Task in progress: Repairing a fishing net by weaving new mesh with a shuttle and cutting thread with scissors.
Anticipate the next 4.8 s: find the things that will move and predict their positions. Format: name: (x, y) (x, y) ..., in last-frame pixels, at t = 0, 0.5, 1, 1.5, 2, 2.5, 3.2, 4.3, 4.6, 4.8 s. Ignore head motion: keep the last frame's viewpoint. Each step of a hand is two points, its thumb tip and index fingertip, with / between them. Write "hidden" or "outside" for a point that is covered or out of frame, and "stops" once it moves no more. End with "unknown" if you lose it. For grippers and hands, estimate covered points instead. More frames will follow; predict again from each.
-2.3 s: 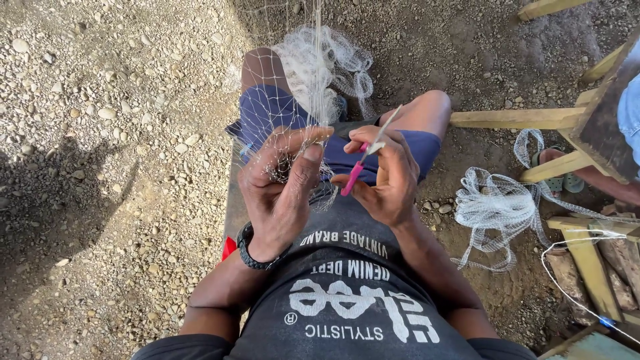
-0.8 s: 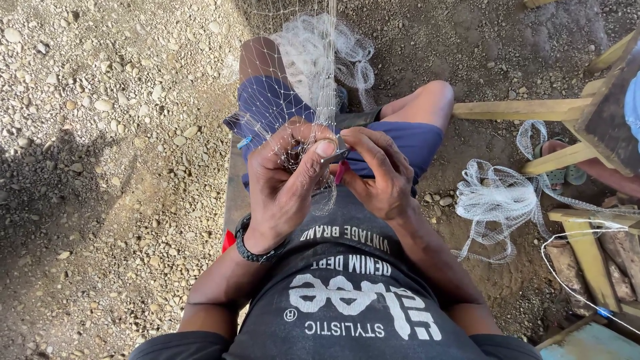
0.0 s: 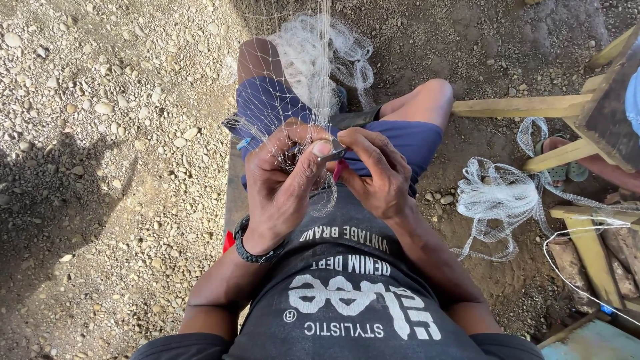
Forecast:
pink-handled scissors: (342, 156) (343, 155) (345, 154) (354, 164) (362, 160) (365, 159) (381, 152) (354, 177) stops
white mesh fishing net: (300, 92) (301, 92) (301, 92) (297, 92) (295, 92) (302, 93) (306, 93) (319, 96) stops
left hand: (328, 144)/(332, 139) (326, 144)/(329, 137) (327, 142)/(329, 136) (320, 139)/(325, 133) (317, 140)/(322, 135) (326, 140)/(329, 137) (333, 143)/(335, 151) (349, 157)/(344, 164) stops
right hand: (329, 159)/(340, 134) (329, 160)/(340, 136) (331, 158)/(340, 136) (329, 210)/(338, 154) (334, 205)/(347, 150) (338, 204)/(349, 152) (349, 199)/(360, 147) (342, 199)/(354, 161) (342, 194)/(353, 159) (345, 185)/(357, 156)

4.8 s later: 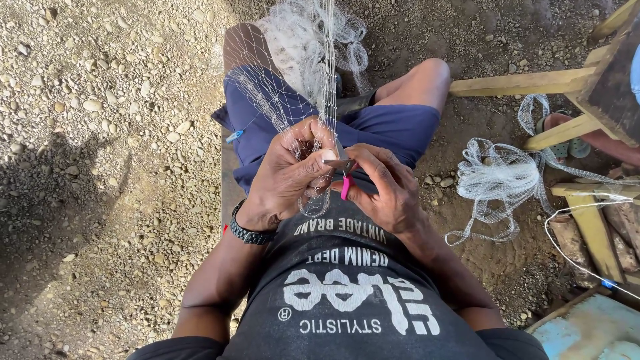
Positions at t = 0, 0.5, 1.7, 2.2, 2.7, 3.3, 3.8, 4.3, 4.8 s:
pink-handled scissors: (348, 167) (352, 169) (354, 165) (370, 164) (361, 158) (353, 159) stops
left hand: (337, 151)/(332, 157) (345, 157)/(340, 159) (342, 155)/(336, 157) (336, 141)/(335, 145) (336, 142)/(341, 138) stops
right hand: (337, 177)/(347, 146) (340, 172)/(353, 148) (345, 169)/(356, 147) (342, 185)/(366, 145) (340, 173)/(362, 138) (340, 167)/(357, 140) (345, 163)/(355, 141) (344, 164)/(354, 140) (341, 169)/(349, 140)

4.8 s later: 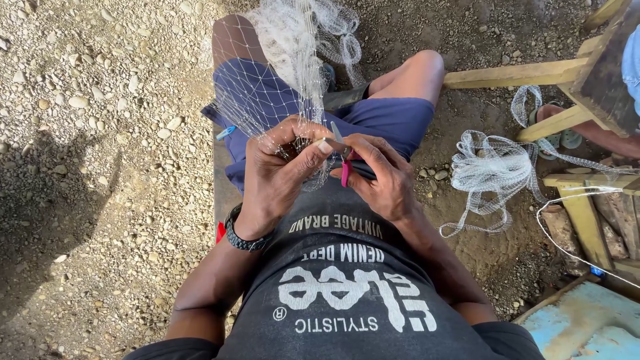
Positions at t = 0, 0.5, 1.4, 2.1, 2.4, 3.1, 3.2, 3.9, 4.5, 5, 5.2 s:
pink-handled scissors: (344, 153) (351, 151) (349, 157) (351, 154) (353, 154) (350, 153) (350, 154) (352, 152) (368, 145) (359, 141) (353, 147)
left hand: (337, 141)/(336, 133) (322, 137)/(326, 133) (328, 150)/(335, 148) (322, 150)/(330, 145) (324, 151)/(331, 144) (318, 148)/(325, 142) (318, 148)/(326, 143) (323, 150)/(333, 142) (314, 138)/(321, 131) (326, 126)/(329, 124) (328, 131)/(333, 132)
right hand: (335, 166)/(343, 136) (335, 169)/(346, 135) (343, 161)/(356, 137) (346, 156)/(355, 134) (350, 156)/(357, 135) (349, 151)/(355, 134) (351, 151)/(355, 134) (352, 146)/(355, 134) (342, 165)/(371, 130) (341, 157)/(363, 124) (339, 161)/(357, 128)

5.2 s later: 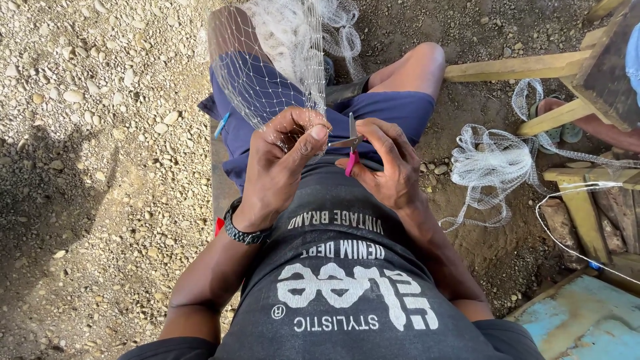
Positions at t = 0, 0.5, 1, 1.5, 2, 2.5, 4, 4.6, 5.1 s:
pink-handled scissors: (353, 143) (345, 153) stops
white mesh fishing net: (286, 64) (292, 71) (297, 72) (292, 73) stops
left hand: (327, 127)/(332, 128) (334, 142)/(336, 148) (333, 148)/(333, 154) (334, 151)/(331, 156) (334, 151)/(330, 156) (334, 149)/(332, 152) (335, 145)/(339, 137) (335, 149)/(338, 142) (333, 146)/(333, 142)
right hand: (338, 158)/(357, 124) (337, 161)/(347, 134) stops

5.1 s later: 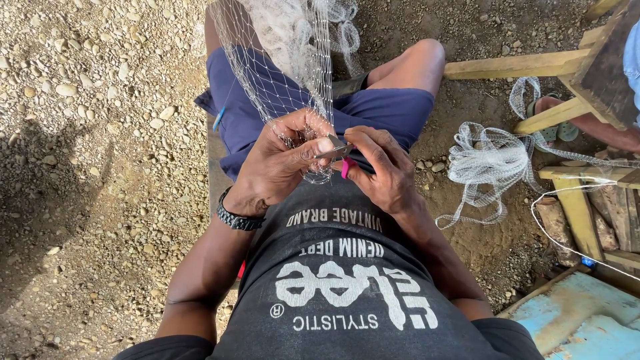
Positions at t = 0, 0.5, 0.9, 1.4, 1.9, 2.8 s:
pink-handled scissors: (344, 152) (345, 152) (346, 152) (347, 150) (369, 135) (344, 151)
left hand: (332, 143)/(333, 138) (329, 144)/(330, 136) (329, 143)/(331, 136) (329, 144)/(331, 135) (331, 122)/(336, 119) (335, 144)/(338, 139)
right hand: (336, 156)/(344, 134) (338, 156)/(345, 134) (338, 155)/(345, 135) (340, 154)/(345, 135) (342, 159)/(365, 123) (332, 163)/(346, 129)

